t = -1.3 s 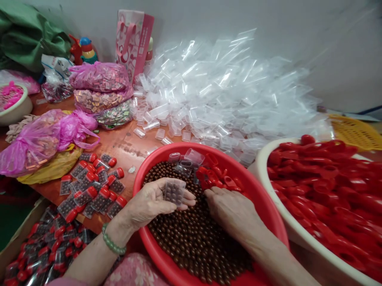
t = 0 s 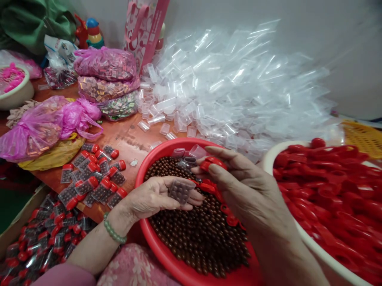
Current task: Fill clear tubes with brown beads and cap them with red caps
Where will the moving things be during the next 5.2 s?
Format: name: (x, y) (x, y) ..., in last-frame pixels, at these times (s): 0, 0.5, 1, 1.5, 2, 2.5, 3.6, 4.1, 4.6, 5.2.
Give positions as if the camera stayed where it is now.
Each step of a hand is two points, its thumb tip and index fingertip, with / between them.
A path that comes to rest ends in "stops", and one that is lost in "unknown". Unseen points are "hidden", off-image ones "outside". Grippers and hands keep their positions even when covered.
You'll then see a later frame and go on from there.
clear plastic tube: (180, 191) (181, 193) (177, 191) (171, 186) (172, 187) (172, 190) hidden hidden hidden hidden
red plastic cap: (212, 164) (190, 176) (179, 179) (173, 174) (176, 174) (176, 180) hidden hidden hidden hidden
clear plastic tube: hidden hidden hidden hidden hidden hidden (187, 157) (172, 174) (172, 180) (172, 195)
left hand: (188, 210)/(198, 187) (188, 211)/(197, 194) (194, 199)/(200, 186) (190, 188)/(193, 180) (184, 185)/(183, 194) (183, 189)/(180, 197) (156, 185)/(160, 171) (153, 183)/(162, 171) (149, 183)/(162, 170) (167, 202)/(175, 175)
right hand: (208, 165)/(204, 152) (184, 176)/(184, 173) (180, 177)/(178, 172) (176, 171)/(174, 167) (167, 190)/(172, 164) (164, 194)/(169, 170) (189, 160)/(188, 154) (175, 178)/(172, 173) (168, 192)/(152, 187) (174, 209)/(164, 191)

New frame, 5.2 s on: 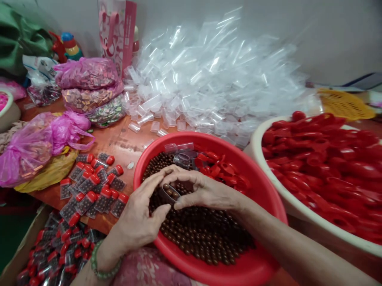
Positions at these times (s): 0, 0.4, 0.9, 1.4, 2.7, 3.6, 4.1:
clear plastic tube: (169, 194) (181, 196) (177, 195) (171, 186) (175, 193) (178, 202) (181, 203)
red plastic cap: hidden hidden hidden hidden (202, 186) (198, 208) (190, 190)
left hand: (166, 202)/(169, 173) (186, 202)/(184, 179) (185, 201)/(189, 194) (179, 193)/(179, 188) (191, 194)/(186, 191) (200, 210)/(188, 197) (205, 212)/(200, 207)
right hand: (172, 208)/(161, 192) (185, 212)/(174, 200) (184, 202)/(188, 196) (190, 208)/(204, 208) (201, 168)/(203, 167) (210, 207)/(188, 202) (194, 195)/(189, 188)

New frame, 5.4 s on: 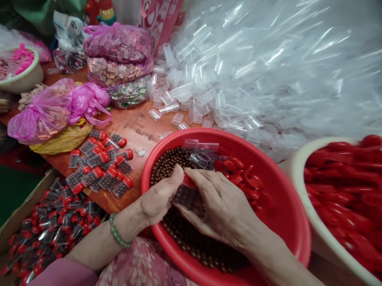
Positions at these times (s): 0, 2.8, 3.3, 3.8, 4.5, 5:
clear plastic tube: hidden hidden (188, 194) (190, 199) (182, 182) (184, 179)
red plastic cap: hidden hidden hidden hidden (209, 175) (203, 188)
left hand: (190, 167)/(214, 189) (163, 189)/(173, 176) (188, 203)/(195, 173) (197, 207)/(200, 205) (195, 191)/(196, 189) (193, 187)/(198, 183)
right hand: (179, 197)/(182, 171) (175, 196)/(166, 188) (200, 213)/(180, 189) (198, 213)/(192, 197) (201, 217)/(215, 216) (199, 174)/(201, 174)

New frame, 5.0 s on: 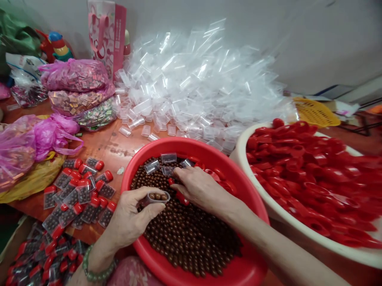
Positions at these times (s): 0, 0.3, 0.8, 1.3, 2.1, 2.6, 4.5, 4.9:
clear plastic tube: (156, 198) (154, 195) (156, 196) (154, 196) (162, 203) (163, 206) (154, 231) (69, 194)
red plastic cap: (181, 195) (173, 182) (177, 181) (177, 193) (172, 188) (163, 196) (152, 217) (75, 186)
left hand: (164, 205)/(168, 198) (163, 201)/(165, 199) (170, 198)/(168, 191) (173, 200)/(164, 193) (178, 212)/(177, 206) (180, 218)/(173, 216) unknown
right hand: (174, 183)/(176, 183) (174, 182)/(168, 175) (192, 178)/(187, 173) (184, 194)/(184, 189) (178, 190)/(170, 183) (171, 199)/(161, 195) (153, 236)/(144, 205) (180, 173)/(178, 171)

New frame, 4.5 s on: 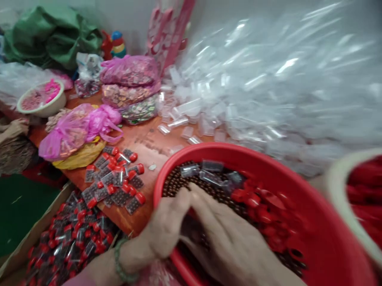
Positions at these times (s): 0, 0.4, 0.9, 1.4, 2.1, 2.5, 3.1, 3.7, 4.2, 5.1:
clear plastic tube: (191, 226) (108, 171) (121, 178) stops
red plastic cap: (192, 212) (113, 165) (123, 168) stops
clear plastic tube: hidden (233, 180) (205, 179) (203, 185) (199, 200) (212, 219) (214, 212) (204, 205) (201, 198) (211, 216)
red plastic cap: hidden hidden hidden hidden hidden hidden hidden hidden (239, 190) (229, 210)
right hand: (188, 231)/(190, 197) (227, 180)/(223, 178) (212, 168)/(206, 166) (205, 200)/(193, 198) (199, 214)/(188, 194) (225, 235)/(207, 202) (229, 229)/(230, 219) (230, 220)/(224, 207) (248, 195)/(238, 194) (236, 215)/(219, 201)

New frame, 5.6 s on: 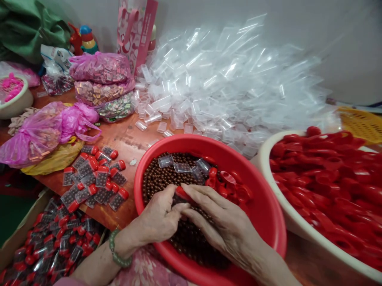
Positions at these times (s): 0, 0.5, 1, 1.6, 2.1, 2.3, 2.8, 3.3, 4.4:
clear plastic tube: (178, 202) (173, 191) (181, 199) (179, 204) (170, 209) (169, 212) hidden hidden hidden
red plastic cap: (183, 193) (191, 188) (182, 185) (179, 191) (170, 197) (168, 201) hidden hidden hidden
clear plastic tube: (165, 161) (165, 161) (165, 161) (165, 161) (165, 161) (165, 161) (167, 164) (162, 167) (171, 208)
left hand: (189, 205)/(189, 205) (182, 184)/(184, 189) (193, 196)/(196, 194) (193, 200)/(196, 204) (166, 186)/(179, 192) (164, 192)/(175, 200) (105, 161)/(111, 165) (118, 171)/(114, 157) (175, 210)/(183, 210)
right hand: (187, 208)/(178, 191) (198, 191)/(201, 176) (171, 210)/(176, 174) (171, 207)/(174, 181) (169, 206)/(166, 185) (166, 211)/(162, 191) (171, 166)/(163, 159) (158, 172)/(158, 165) (177, 209)/(178, 216)

